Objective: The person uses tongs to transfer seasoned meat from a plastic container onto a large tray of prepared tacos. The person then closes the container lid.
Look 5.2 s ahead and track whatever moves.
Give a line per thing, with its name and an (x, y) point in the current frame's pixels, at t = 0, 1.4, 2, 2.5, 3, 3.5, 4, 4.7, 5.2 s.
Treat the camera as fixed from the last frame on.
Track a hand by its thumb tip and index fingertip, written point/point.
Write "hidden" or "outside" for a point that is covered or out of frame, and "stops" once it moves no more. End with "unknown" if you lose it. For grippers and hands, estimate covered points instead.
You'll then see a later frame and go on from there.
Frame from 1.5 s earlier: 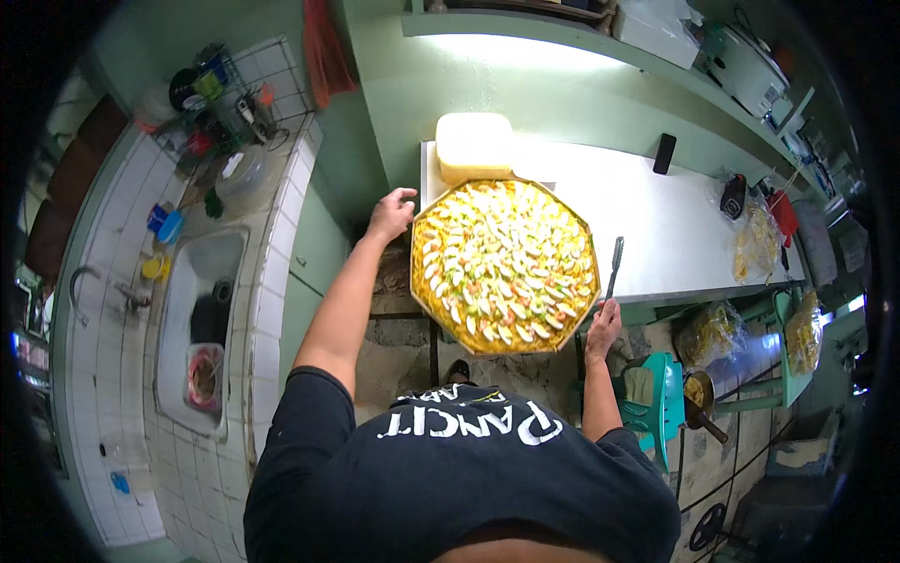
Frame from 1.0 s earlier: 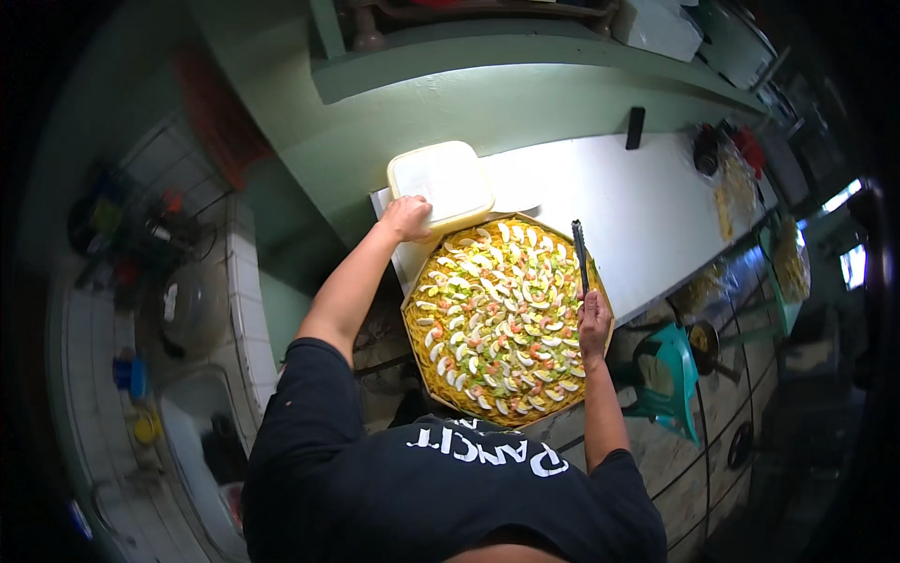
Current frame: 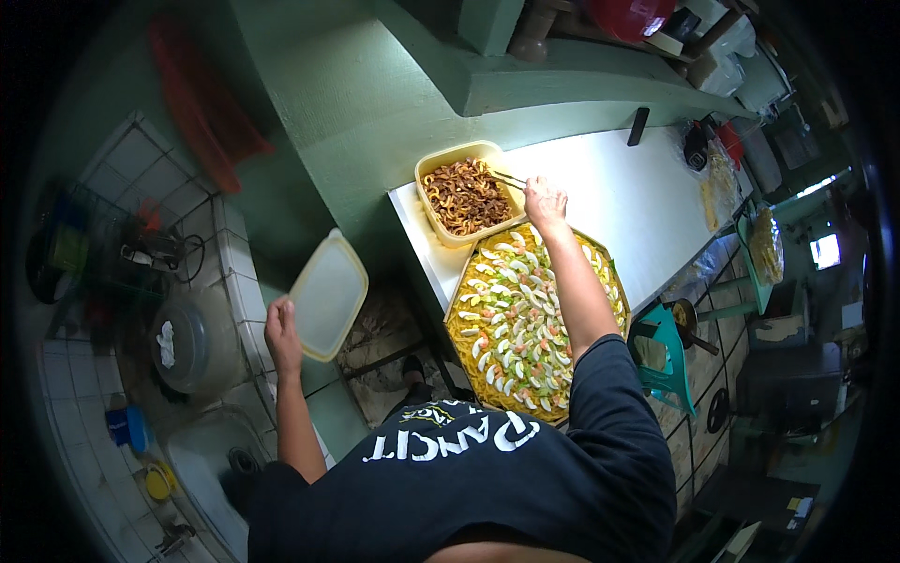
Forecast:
metal tongs: (509, 180) (544, 209) (500, 183) (581, 290) (580, 301) (581, 292) (433, 236) (488, 176) (496, 177)
translucent plastic lid with yellow rim: (328, 296) (358, 344) (340, 342) (359, 329) (374, 330) (367, 333) (367, 356) (359, 346) (354, 350)
left hand: (287, 302)/(290, 299) (316, 347)/(318, 343) (305, 352)/(306, 347) (315, 333)/(317, 328) (325, 330)/(326, 325) (321, 332)/(323, 329) (336, 351)/(333, 350) (332, 349)/(330, 348) (326, 355)/(325, 352)
right hand: (531, 190)/(531, 187) (568, 219)/(568, 223) (521, 189)/(526, 193) (610, 304)/(608, 305) (604, 317)/(605, 318) (605, 306)/(606, 306) (467, 252)/(471, 253) (508, 183)/(514, 186) (512, 180)/(518, 181)

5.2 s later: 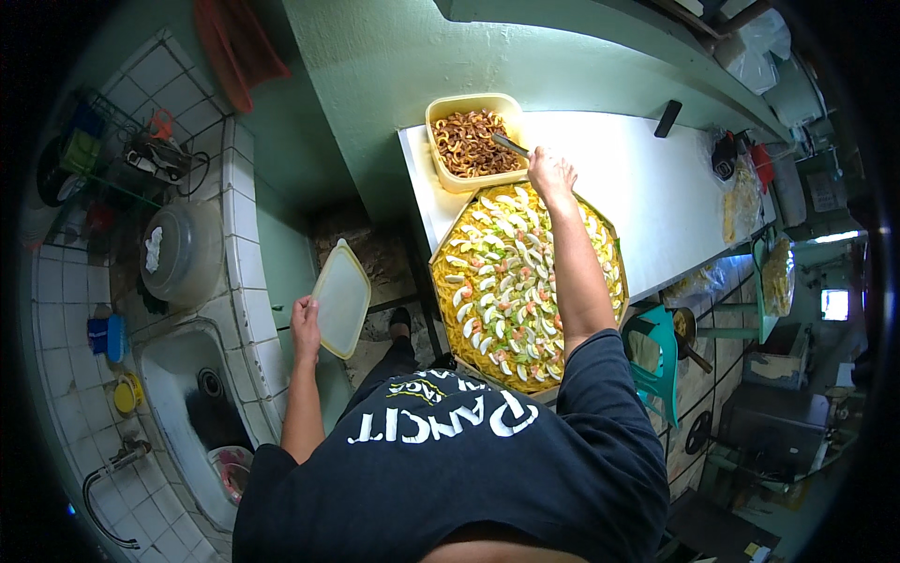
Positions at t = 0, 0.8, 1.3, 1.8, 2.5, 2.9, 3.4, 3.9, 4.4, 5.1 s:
metal tongs: (515, 148) (486, 149) (480, 140) (544, 232) (481, 155) (473, 140) (517, 271) (540, 193) (495, 147) (508, 162)
right hand: (531, 154)/(537, 156) (504, 153)/(504, 150) (505, 140)/(502, 139) (571, 245)/(572, 245) (500, 162)/(509, 164) (490, 146)/(498, 148) (549, 285)/(549, 283) (567, 210)/(566, 212) (516, 153)/(523, 153) (523, 156)/(530, 159)

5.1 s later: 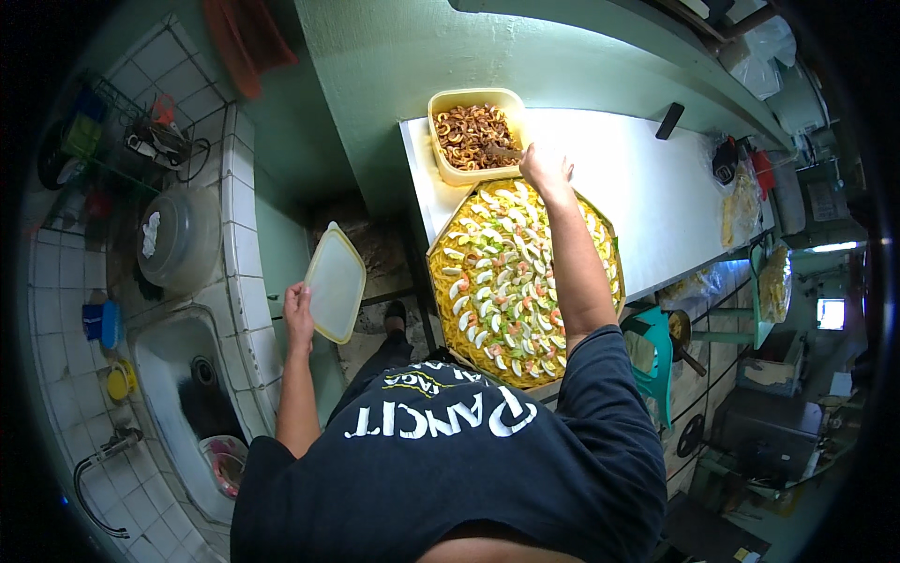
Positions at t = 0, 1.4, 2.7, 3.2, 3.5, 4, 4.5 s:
metal tongs: (509, 156) (602, 243) (510, 113) (510, 114) (520, 112) (628, 269) (624, 281)
left hand: (305, 288)/(307, 284) (314, 272)/(317, 269) (297, 284)/(299, 282) (307, 280)/(309, 277) (303, 289)/(304, 286) (298, 274)/(301, 270) (305, 274)/(308, 271)
right hand: (524, 151)/(530, 154) (622, 257)/(621, 263) (525, 117)/(529, 124) (525, 119)/(529, 125) (538, 120)/(540, 125) (641, 288)/(638, 293) (638, 307)/(636, 309)

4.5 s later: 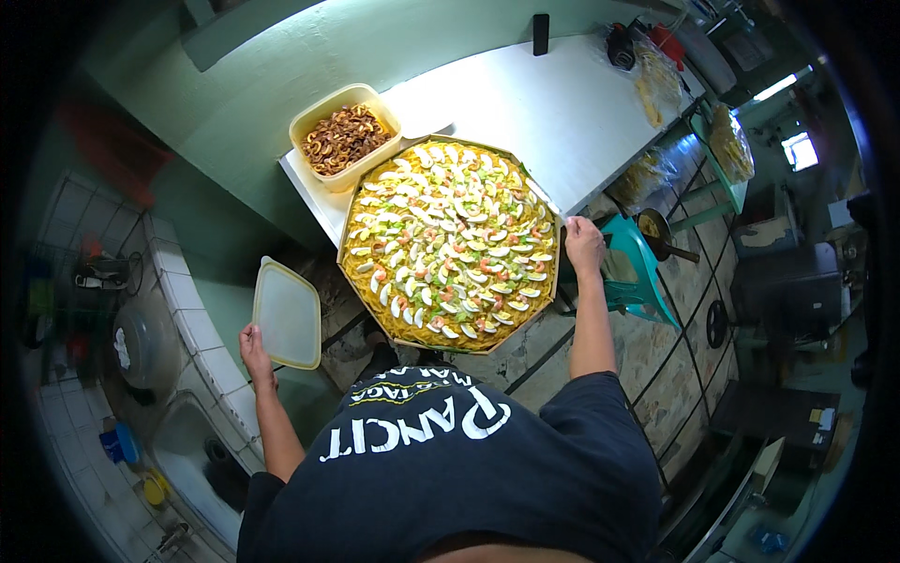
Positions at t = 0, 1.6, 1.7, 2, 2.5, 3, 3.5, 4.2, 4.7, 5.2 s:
metal tongs: (547, 201) (440, 255) (445, 269) (453, 303) (414, 126) (383, 111) (465, 131) (566, 260) (577, 242) (408, 123)
right hand: (572, 219)/(573, 222) (471, 242)/(472, 242) (477, 257)/(478, 258) (486, 302)/(488, 301) (439, 134)/(446, 138) (400, 108)/(409, 112) (502, 145)/(506, 147) (586, 272)/(587, 274) (596, 246)/(600, 252) (430, 126)/(435, 128)

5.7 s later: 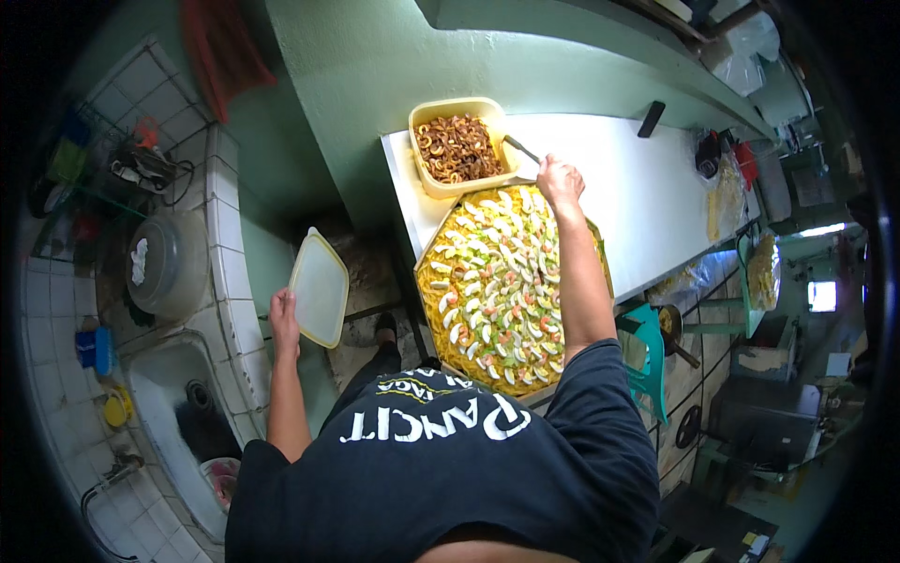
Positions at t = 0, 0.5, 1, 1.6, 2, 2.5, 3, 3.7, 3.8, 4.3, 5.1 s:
metal tongs: (525, 151) (561, 338) (558, 365) (469, 166) (488, 141) (474, 158) (492, 152) (621, 304) (611, 360) (593, 382) (595, 365)
translucent plastic lid with yellow rim: (318, 289) (327, 291) (345, 296) (333, 279) (315, 283) (315, 285) (319, 288) (325, 279) (321, 274) (341, 265) (334, 270)
left hand: (289, 293)/(291, 290) (293, 292)/(294, 289) (308, 297)/(310, 293) (300, 282)/(301, 279) (287, 286)/(288, 284) (287, 290)/(289, 287) (291, 292)/(293, 288) (288, 279)/(291, 277) (285, 273)/(287, 272) (296, 263)/(298, 260) (291, 271)/(293, 268)
right hand: (541, 161)/(546, 161) (590, 355)/(588, 351) (587, 381)/(585, 377) (481, 172)/(479, 171) (507, 148)/(513, 150) (494, 160)/(502, 163) (508, 162)/(516, 165) (639, 331)/(638, 328) (630, 378)/(628, 376) (611, 405)/(610, 403) (612, 381)/(612, 382)

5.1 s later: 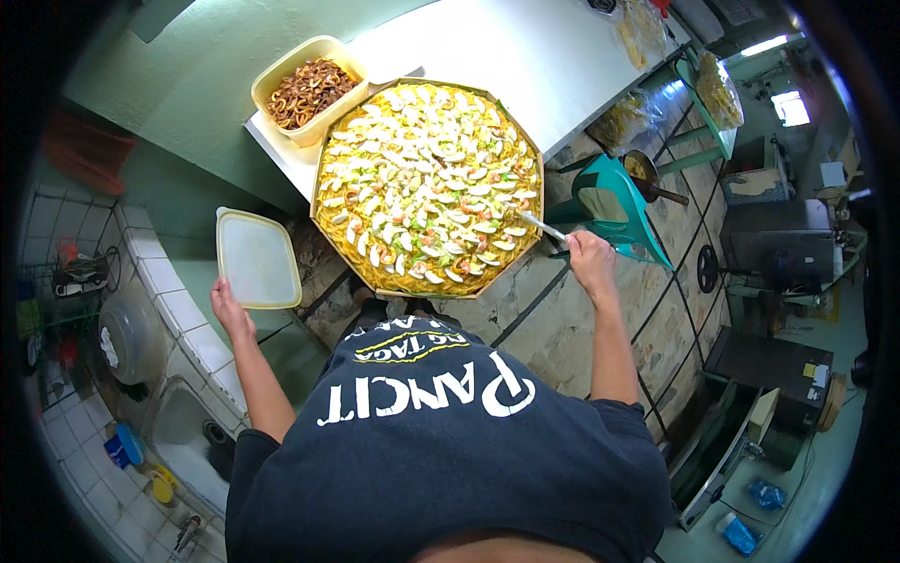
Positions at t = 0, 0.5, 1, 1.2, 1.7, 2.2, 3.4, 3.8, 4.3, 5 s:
metal tongs: (544, 227) (533, 236) (404, 87) (358, 73) (337, 71) (556, 159) (362, 74) (361, 68) (361, 68) (466, 117)
translucent plastic lid with yellow rim: (257, 259) (266, 260) (263, 263) (260, 257) (250, 272) (254, 263) (264, 255) (250, 267) (254, 268) (248, 277)
left hand: (221, 280)/(224, 277) (226, 280)/(230, 277) (234, 282)/(237, 279) (231, 279)/(236, 276) (225, 290)/(230, 288) (220, 284)/(223, 281) (234, 275)/(239, 272) (225, 285)/(230, 283) (227, 288)/(231, 285) (219, 299)/(223, 296)
right hand: (571, 237)/(573, 238) (563, 241)/(563, 233) (438, 97)/(440, 95) (379, 74)/(385, 72) (359, 64)/(360, 60) (568, 176)/(571, 160) (382, 72)/(390, 73) (381, 59)/(386, 59) (381, 59)/(388, 57) (496, 123)/(499, 124)

